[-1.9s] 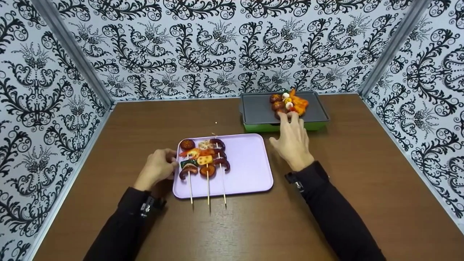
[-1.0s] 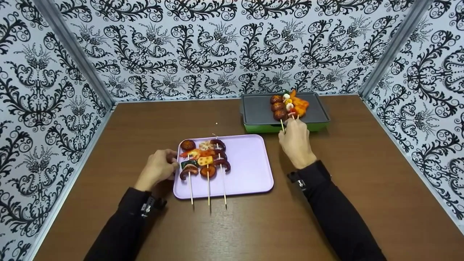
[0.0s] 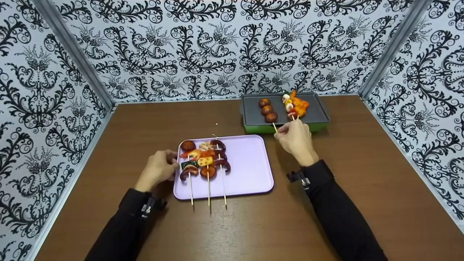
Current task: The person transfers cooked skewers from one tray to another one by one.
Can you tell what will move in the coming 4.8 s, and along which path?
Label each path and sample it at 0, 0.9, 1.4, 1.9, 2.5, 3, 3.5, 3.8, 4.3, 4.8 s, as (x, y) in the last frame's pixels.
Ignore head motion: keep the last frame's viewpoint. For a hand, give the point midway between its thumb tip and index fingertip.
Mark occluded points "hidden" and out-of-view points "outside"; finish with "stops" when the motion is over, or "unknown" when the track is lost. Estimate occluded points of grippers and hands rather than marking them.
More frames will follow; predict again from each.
brown mushroom skewer: (269, 115) (268, 116) (267, 114) (262, 114) (253, 122) (247, 129) (243, 141) (237, 148) (234, 156) (233, 161)
right hand: (278, 135) (274, 141) (273, 138) (268, 140) (258, 150) (251, 159) (249, 171) (245, 178) (241, 186) (240, 190)

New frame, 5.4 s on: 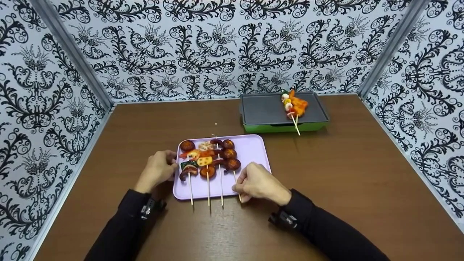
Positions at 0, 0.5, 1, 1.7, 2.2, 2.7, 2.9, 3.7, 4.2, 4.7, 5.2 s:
right hand: (237, 192) (238, 190) (238, 184) (242, 168) (246, 152) (262, 136) (268, 130) (292, 119) (298, 122) (300, 126) (305, 128)

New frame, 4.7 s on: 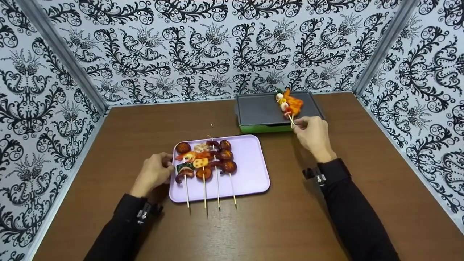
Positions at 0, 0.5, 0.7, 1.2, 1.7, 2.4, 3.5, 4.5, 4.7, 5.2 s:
mixed vegetable skewer: (284, 107) (284, 108) (285, 108) (284, 108) (284, 107) (280, 109) (263, 126) (250, 142) (247, 146) (242, 156)
right hand: (296, 125) (300, 127) (300, 128) (298, 129) (298, 131) (292, 137) (275, 157) (264, 174) (261, 178) (255, 189)

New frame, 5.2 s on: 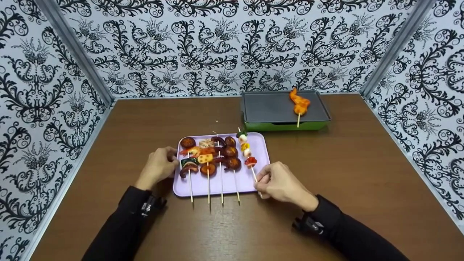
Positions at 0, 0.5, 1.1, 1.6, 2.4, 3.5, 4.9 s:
right hand: (259, 187) (253, 192) (251, 192) (251, 191) (254, 182) (269, 156) (297, 130)

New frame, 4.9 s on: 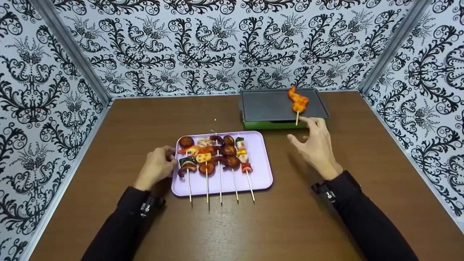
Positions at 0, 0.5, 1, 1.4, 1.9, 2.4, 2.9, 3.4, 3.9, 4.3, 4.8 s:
orange chicken wing skewer: (300, 102) (300, 102) (300, 102) (300, 102) (301, 102) (301, 103) (300, 103) (300, 104) (299, 103) (297, 102) (292, 108)
right hand: (296, 129) (298, 122) (294, 118) (297, 118) (304, 119) (308, 120) (306, 124) (305, 125) (304, 125) (301, 127) (295, 135)

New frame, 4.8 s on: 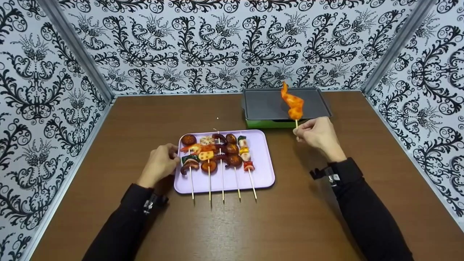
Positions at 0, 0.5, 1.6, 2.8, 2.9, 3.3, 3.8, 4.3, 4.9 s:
orange chicken wing skewer: (295, 107) (291, 112) (279, 128) (263, 150) (262, 151) (261, 155) (260, 158) stops
right hand: (297, 134) (294, 141) (283, 161) (270, 182) (270, 183) (268, 186) (268, 189) stops

